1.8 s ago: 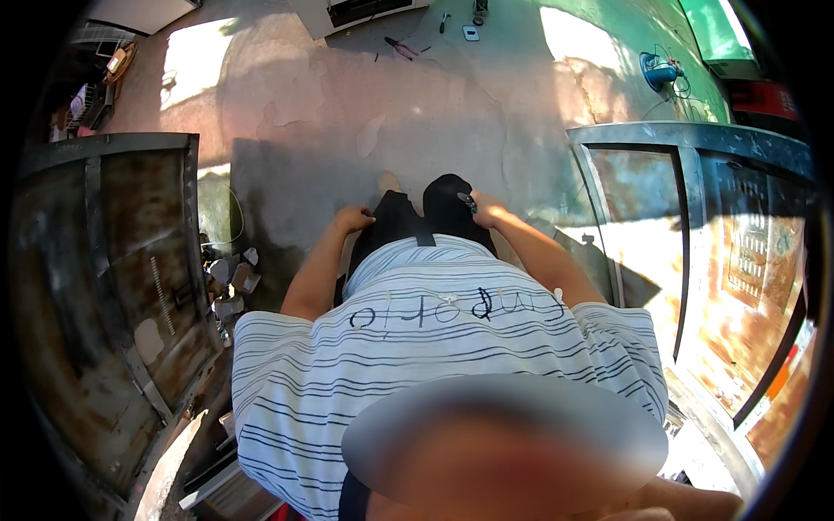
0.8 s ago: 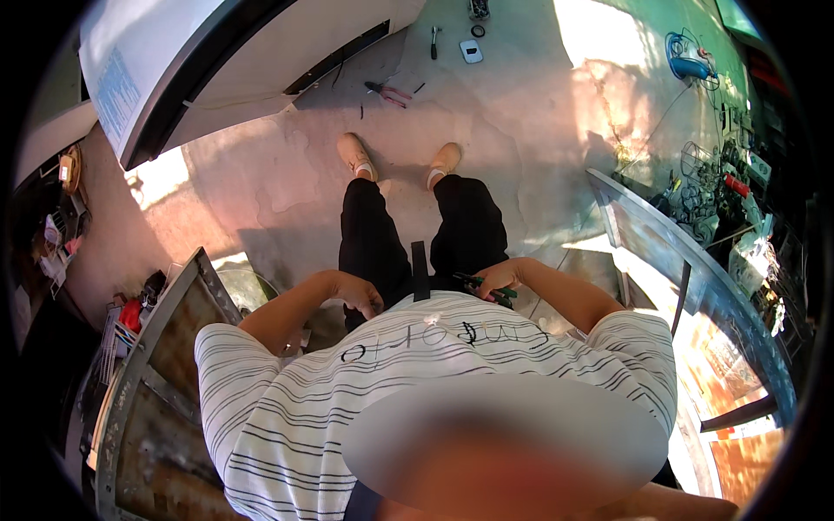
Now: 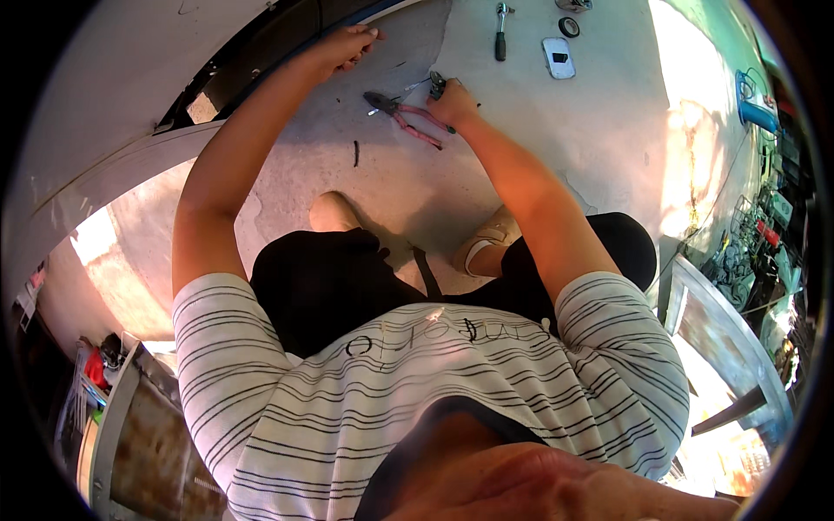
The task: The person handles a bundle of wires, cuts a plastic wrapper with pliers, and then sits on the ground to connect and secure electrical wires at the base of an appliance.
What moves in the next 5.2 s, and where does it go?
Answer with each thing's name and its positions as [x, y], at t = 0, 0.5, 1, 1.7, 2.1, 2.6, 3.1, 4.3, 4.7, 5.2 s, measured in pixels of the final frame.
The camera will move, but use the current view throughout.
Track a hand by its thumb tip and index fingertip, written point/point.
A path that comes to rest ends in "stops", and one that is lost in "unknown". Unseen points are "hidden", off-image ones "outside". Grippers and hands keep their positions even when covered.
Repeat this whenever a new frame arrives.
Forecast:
green-handled wire strippers: [439, 91] [359, 108] stops
black power cord with stripped wires: [283, 55] [283, 55] [283, 55] [283, 55] [268, 108] [253, 113] [239, 121] [251, 116] [253, 107] [232, 113]
black heat-shrink tube: hidden [330, 66] [296, 92] [280, 121] [291, 116] [277, 125] [252, 121] [258, 114] [257, 120] [269, 98]
black heat-shrink tube: hidden [329, 78] [309, 107] hidden hidden hidden hidden hidden hidden hidden
left hand: [372, 34]/[380, 42] [294, 47]/[335, 32] [270, 81]/[291, 57] [261, 123]/[270, 117] [286, 115]/[298, 121] [284, 118]/[295, 123] [278, 105]/[288, 109] [289, 102]/[292, 100] [248, 105]/[263, 108] [242, 102]/[268, 88]
right hand: [427, 98]/[448, 89] [400, 62]/[414, 44] [300, 97]/[306, 89] [320, 102]/[316, 98] [309, 100]/[299, 93] [303, 96]/[298, 93] [301, 97]/[297, 89] [308, 87]/[315, 86] [307, 75]/[313, 72] [298, 90]/[294, 84]

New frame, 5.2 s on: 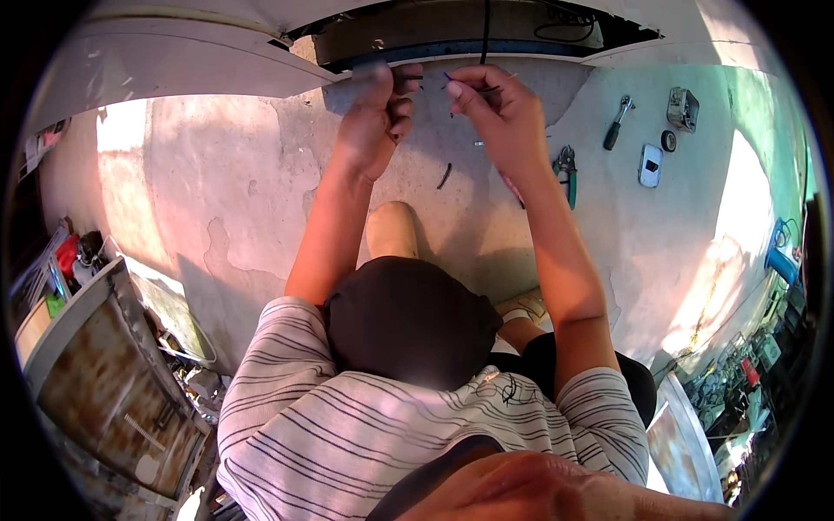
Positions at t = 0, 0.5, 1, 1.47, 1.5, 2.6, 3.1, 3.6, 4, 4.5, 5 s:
black power cord with stripped wires: [474, 86] [476, 88] [458, 91] [456, 93] [457, 93] [462, 91] [462, 88] [467, 87] [470, 88] [472, 88] [465, 84]
black heat-shrink tube: [409, 78] [413, 70] [416, 71] [416, 75] [416, 75] [413, 69] [403, 68] [403, 69] [403, 69] [404, 69] [394, 65]
left hand: [380, 65]/[411, 66] [393, 62]/[411, 65] [401, 66]/[423, 74] [403, 68]/[424, 78] [403, 68]/[424, 79] [426, 80]/[429, 87] [417, 74]/[419, 82] [419, 73]/[424, 82] [420, 77]/[424, 80] [420, 78]/[424, 79] [401, 69]/[415, 73]
right hand: [454, 89]/[451, 80] [453, 91]/[456, 92] [455, 99]/[456, 104] [446, 101]/[454, 105] [446, 101]/[454, 105] [447, 97]/[449, 95] [451, 90]/[454, 82] [458, 86]/[463, 81] [453, 88]/[462, 87] [450, 85]/[459, 93] [451, 89]/[455, 82]

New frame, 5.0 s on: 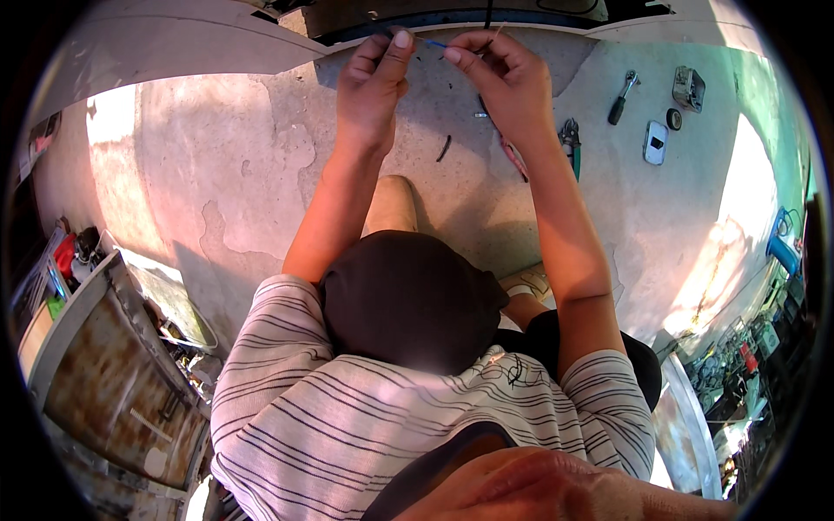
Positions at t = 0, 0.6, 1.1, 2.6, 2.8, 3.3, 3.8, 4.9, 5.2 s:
black power cord with stripped wires: [467, 51] [468, 51] [452, 53] [453, 55] [453, 56] [458, 48] [450, 41] [455, 37] [458, 36]
black heat-shrink tube: [390, 33] [391, 30] [411, 33] [422, 39] [423, 39] [415, 38] [390, 30] [416, 34] [416, 37]
left hand: [398, 36]/[413, 40] [394, 36]/[402, 25] [395, 36]/[408, 37] [413, 42]/[421, 38] [413, 43]/[420, 37] [423, 43]/[425, 44] [397, 37]/[400, 38] [382, 33]/[382, 29] [393, 42]/[384, 32]
right hand: [452, 57]/[456, 49] [452, 54]/[453, 49] [452, 65]/[452, 71] [449, 62]/[441, 58] [446, 64]/[442, 60] [446, 50]/[450, 41] [454, 53]/[456, 40] [460, 46]/[467, 36] [463, 45]/[468, 33]

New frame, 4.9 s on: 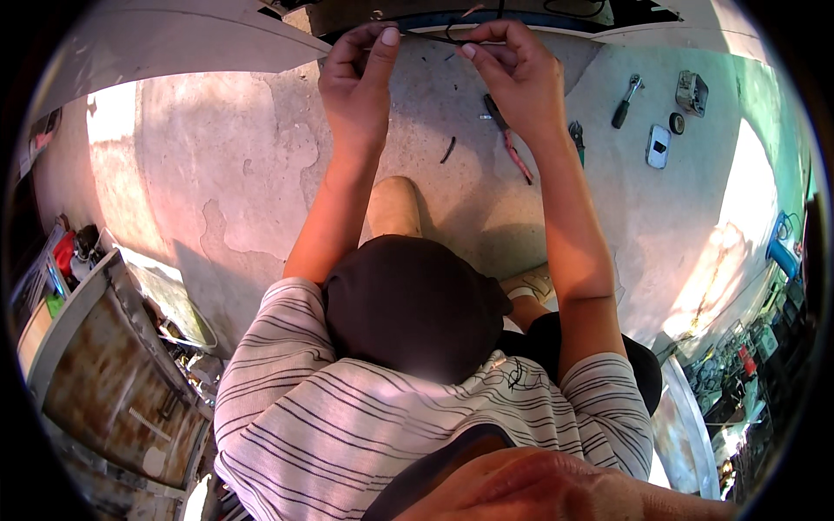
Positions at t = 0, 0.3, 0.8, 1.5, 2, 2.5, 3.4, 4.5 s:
black power cord with stripped wires: [463, 39] [465, 38] [483, 44] [499, 40] [516, 25] [508, 23] [476, 32] outside
black heat-shrink tube: [424, 35] [423, 38] [454, 48] [459, 43] hidden hidden [449, 25] hidden
black heat-shrink tube: hidden hidden hidden hidden [421, 76] [441, 118] stops
left hand: [389, 33]/[388, 29] [400, 43]/[391, 32] [455, 61]/[446, 39] [387, 192]/[393, 182] [423, 84]/[424, 73] outside outside outside
right hand: [467, 47]/[475, 37] [470, 47]/[475, 35] [477, 53]/[479, 34] [477, 51]/[479, 38] [503, 38]/[500, 29] [498, 37]/[493, 30] [462, 40]/[461, 36] outside/[426, 4]

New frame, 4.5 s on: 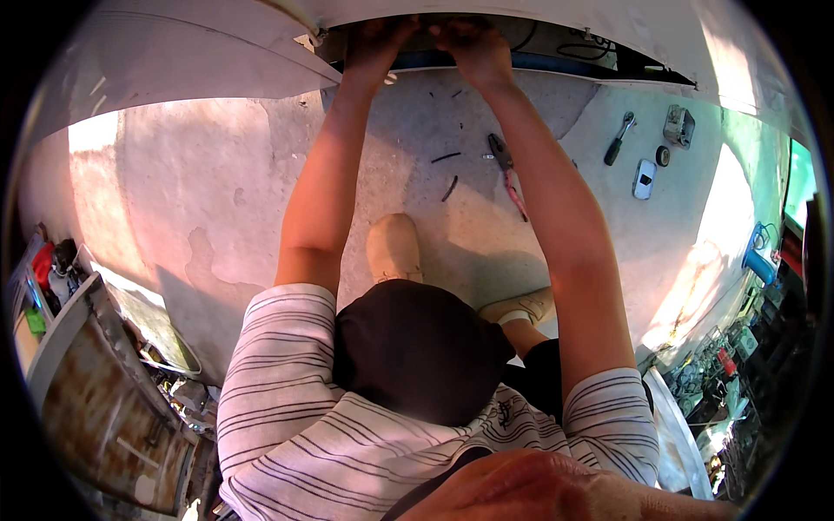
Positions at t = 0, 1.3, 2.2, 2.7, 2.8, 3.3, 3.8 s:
green-handled wire strippers: [570, 184] [570, 184] [570, 184] [570, 184] [570, 184] [571, 182] [531, 132]
black power cord with stripped wires: [440, 31] [433, 34] [479, 66] [468, 87] stops
black heat-shrink tube: hidden hidden [458, 64] [378, 46] [435, 49] [511, 130] [506, 114]
left hand: [408, 22]/[400, 9] [387, 39]/[399, 16] [456, 66]/[457, 51] [403, 61]/[394, 32] [429, 60]/[434, 36] [499, 119]/[513, 123] [492, 112]/[503, 112]
right hand: [433, 30]/[440, 36] [441, 33]/[438, 27] [468, 70]/[467, 61] [483, 110]/[495, 87] [520, 131]/[546, 113] [553, 191]/[573, 200] [542, 166]/[505, 134]

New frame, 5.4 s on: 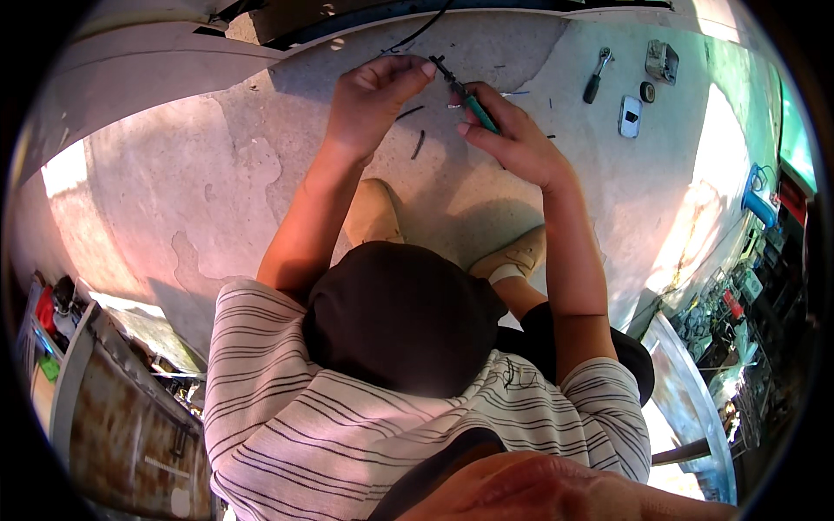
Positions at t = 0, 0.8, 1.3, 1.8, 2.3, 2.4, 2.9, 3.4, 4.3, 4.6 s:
green-handled wire strippers: [467, 99] [454, 104] [432, 142] stops
black power cord with stripped wires: [414, 35] [414, 35] [414, 35] [423, 43] [415, 55] [413, 55] [420, 58] [429, 56] [414, 52] [415, 52]
black heat-shrink tube: [434, 61] [418, 85] [340, 80] [358, 74] [370, 73] [371, 73] [374, 69] [357, 58] stops
left hand: [432, 71]/[429, 65] [421, 96]/[429, 96] [321, 77]/[324, 72] [342, 68]/[347, 55] [363, 61]/[360, 54] [359, 62]/[359, 57] [361, 62]/[361, 56] [327, 58]/[338, 51] [332, 57]/[351, 51] [332, 57]/[353, 52]
right hand: [460, 132]/[460, 97] [441, 132]/[454, 111] [412, 65]/[422, 28] [400, 54]/[393, 44] [386, 68]/[387, 56] [386, 69]/[388, 55] [390, 65]/[393, 59] [399, 63]/[406, 62] [394, 60]/[393, 65] [393, 60]/[392, 64]

